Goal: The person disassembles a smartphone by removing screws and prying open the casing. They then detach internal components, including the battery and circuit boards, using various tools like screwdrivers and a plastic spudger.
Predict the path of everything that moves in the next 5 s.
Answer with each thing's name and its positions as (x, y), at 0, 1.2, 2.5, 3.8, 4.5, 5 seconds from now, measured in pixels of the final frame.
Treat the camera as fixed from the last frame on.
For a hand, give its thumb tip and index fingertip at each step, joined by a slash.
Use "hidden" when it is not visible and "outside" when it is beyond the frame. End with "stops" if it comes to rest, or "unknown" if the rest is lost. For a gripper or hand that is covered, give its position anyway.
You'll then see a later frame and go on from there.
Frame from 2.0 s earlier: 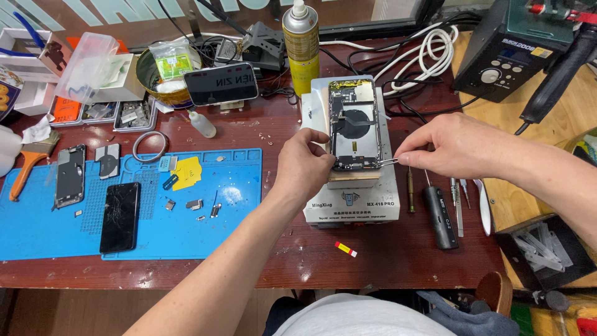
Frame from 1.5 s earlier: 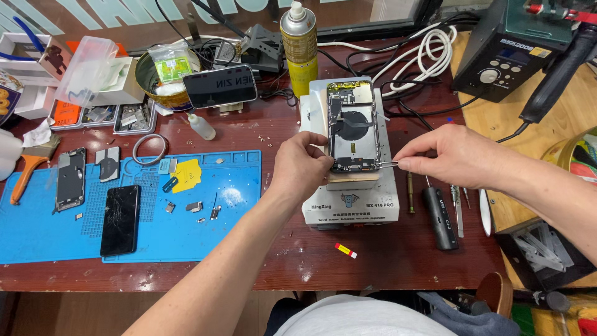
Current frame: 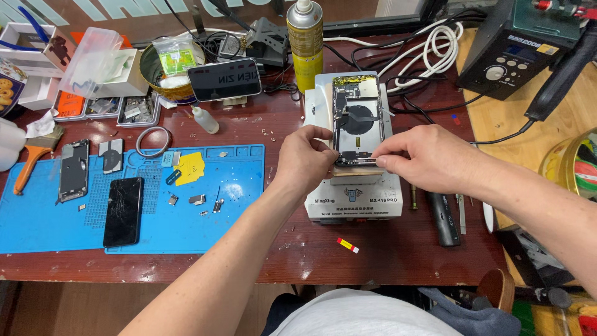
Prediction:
metal tweezers: (369, 160) (373, 167) (367, 163) (371, 157) (460, 149) (383, 96)
left hand: (336, 154)/(333, 138) (338, 156)/(334, 140) (338, 154)/(335, 139) (337, 154)/(335, 140) (338, 152)/(336, 138) (387, 113)/(386, 109)
right hand: (378, 163)/(377, 158) (380, 173)/(378, 163) (375, 168)/(371, 161) (382, 160)/(375, 151) (456, 157)/(460, 156) (400, 89)/(395, 91)

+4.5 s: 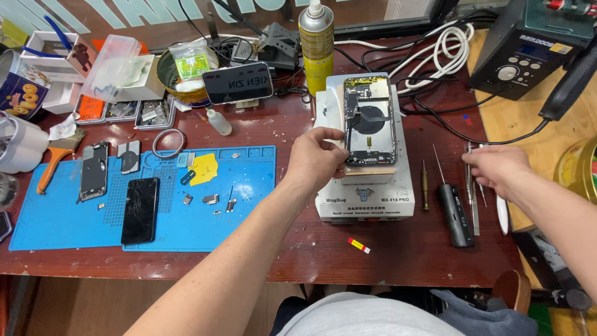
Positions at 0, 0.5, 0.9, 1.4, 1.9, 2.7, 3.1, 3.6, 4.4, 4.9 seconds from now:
metal tweezers: (469, 151) (393, 97) (307, 155) (319, 151) (321, 153) hidden hidden hidden hidden hidden
flat metal pry blade: (475, 211) (475, 211) (475, 211) (475, 211) (480, 213) (450, 97) (401, 121) (389, 125) stops
left hand: (347, 152)/(344, 139) (397, 113)/(395, 109) (306, 156)/(305, 154) (330, 177)/(320, 176) (320, 171)/(321, 173) (340, 159)/(335, 134) (367, 169)/(366, 146) (363, 172)/(362, 150) (363, 171)/(363, 152) (368, 169)/(375, 152)
right hand: (464, 158)/(469, 157) (410, 90)/(404, 92) (462, 203)/(468, 202) (462, 205)/(478, 198) (476, 212)/(478, 189) (438, 100)/(434, 100) (402, 116)/(398, 125) (388, 123)/(396, 131) (385, 116)/(399, 125) (381, 115)/(396, 125)

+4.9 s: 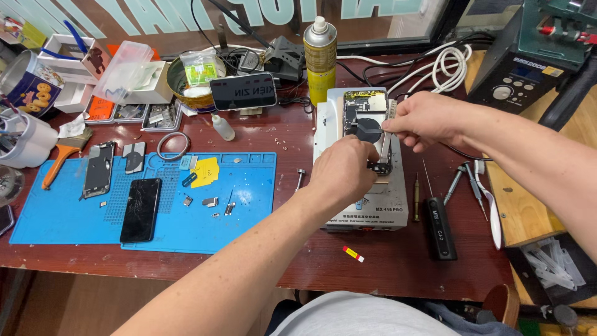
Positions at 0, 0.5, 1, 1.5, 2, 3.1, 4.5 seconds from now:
flat metal pry blade: (387, 133) (456, 162) (466, 225) stops
small brass screwdriver: (416, 198) (416, 198) (416, 198) (432, 156) (460, 194) (451, 208) (451, 208)
silver precision screwdriver: (453, 185) (453, 185) (453, 185) (453, 185) (453, 185) (412, 112) (388, 108)
left hand: (368, 177)/(375, 160) (368, 166)/(364, 150) (345, 161)/(343, 157) (343, 163)/(344, 166) (345, 165)/(346, 165) (346, 161)/(345, 161) (341, 131)/(351, 129)
right hand: (382, 125)/(397, 135) (448, 154)/(456, 161) (429, 191)/(434, 191) (428, 162)/(439, 165) (457, 201)/(462, 200) (390, 137)/(396, 142) (395, 118)/(399, 92)

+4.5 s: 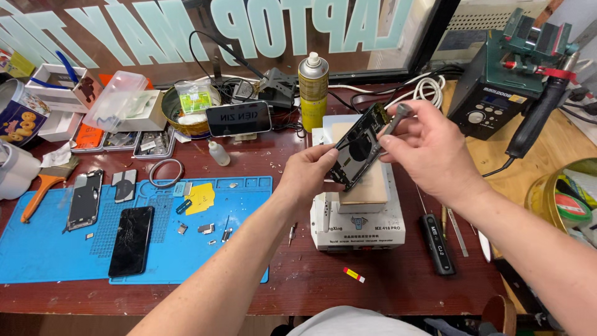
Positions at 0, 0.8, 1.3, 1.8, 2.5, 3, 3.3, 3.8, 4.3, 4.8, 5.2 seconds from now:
opened smartphone chassis: (359, 147) (351, 153) (345, 169) (345, 170) (340, 174) (342, 173) (343, 170) (343, 167) (350, 157) (341, 158) (335, 161)
silver precision screwdriver: (389, 130) (364, 145) (339, 155) (343, 157) (339, 150) (344, 153) (350, 152) (352, 151) (377, 139) (374, 141) (363, 143)
left hand: (335, 151)/(343, 150) (332, 149)/(346, 144) (334, 150)/(345, 148) (337, 151)/(345, 145) (333, 152)/(342, 150) (333, 152)/(342, 156) (331, 152)/(337, 153) (328, 154)/(334, 153) (326, 171)/(324, 165) (347, 184)/(335, 172) (338, 177)/(332, 180)
right hand: (385, 139)/(387, 115) (361, 154)/(354, 119) (333, 165)/(322, 137) (338, 151)/(327, 134) (328, 157)/(338, 144) (346, 157)/(334, 153) (347, 156)/(334, 149) (351, 152)/(334, 146) (367, 136)/(364, 123) (371, 130)/(369, 120) (360, 128)/(359, 119)

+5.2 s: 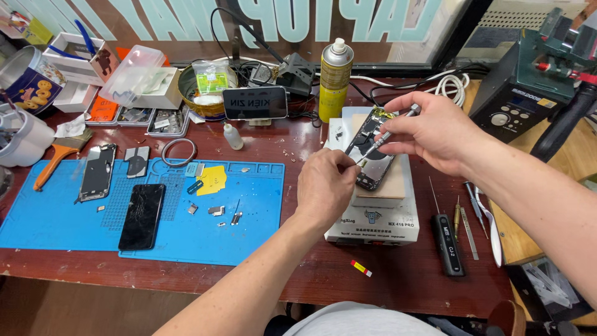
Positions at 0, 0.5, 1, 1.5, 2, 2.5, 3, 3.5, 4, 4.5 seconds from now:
opened smartphone chassis: (373, 149) (335, 165) (335, 165) (335, 165) (335, 165) (335, 165) (335, 165) (335, 165) (380, 141) (387, 134)
silver precision screwdriver: (386, 136) (334, 156) (328, 157) (333, 155) (352, 152) (377, 148) (380, 152) (425, 131) (380, 176) (377, 162)
left hand: (356, 170)/(350, 172) (187, 236)/(183, 234) (196, 232)/(194, 227) (192, 236)/(191, 225) (183, 238)/(175, 219) (178, 239)/(173, 219) (178, 239)/(170, 221) (204, 196)/(197, 186) (350, 182)/(356, 152) (352, 185)/(354, 165)
right hand: (386, 121)/(384, 112) (328, 146)/(322, 131) (320, 149)/(316, 137) (327, 143)/(323, 131) (350, 138)/(346, 126) (371, 137)/(369, 126) (375, 140)/(372, 129) (424, 109)/(430, 84) (366, 190)/(377, 176) (364, 194)/(376, 187)

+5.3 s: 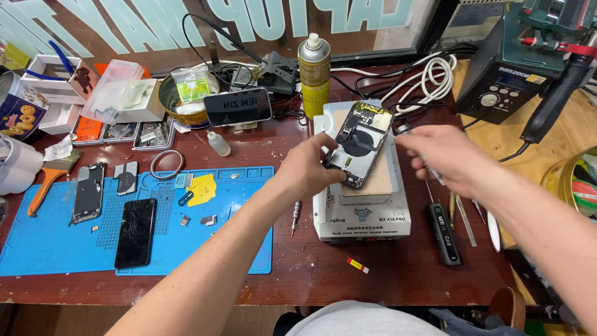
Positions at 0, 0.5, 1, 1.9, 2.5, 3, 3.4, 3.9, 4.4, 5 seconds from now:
opened smartphone chassis: (358, 144) (368, 141) (376, 102) (379, 97) (369, 94) (361, 125) (357, 125) (356, 126) (357, 127) (359, 132)
silver precision screwdriver: (420, 157) (413, 157) (423, 134) (431, 132) (427, 130) (421, 128) (373, 134) (369, 135) (367, 136) (359, 132)
left hand: (339, 176)/(332, 149) (330, 163)/(329, 159) (334, 143)/(337, 138) (318, 77)/(384, 90) (309, 73)/(370, 84) (341, 121)/(351, 117) (339, 126)/(348, 120) (340, 124)/(350, 121) (341, 123)/(349, 123) (342, 122)/(348, 128)
right hand: (398, 142)/(400, 149) (396, 160)/(398, 170) (408, 131)/(403, 146) (406, 134)/(406, 140) (399, 134)/(398, 140) (406, 112)/(399, 116) (372, 126)/(373, 93) (366, 129)/(363, 100) (360, 130)/(361, 100) (354, 136)/(348, 127)

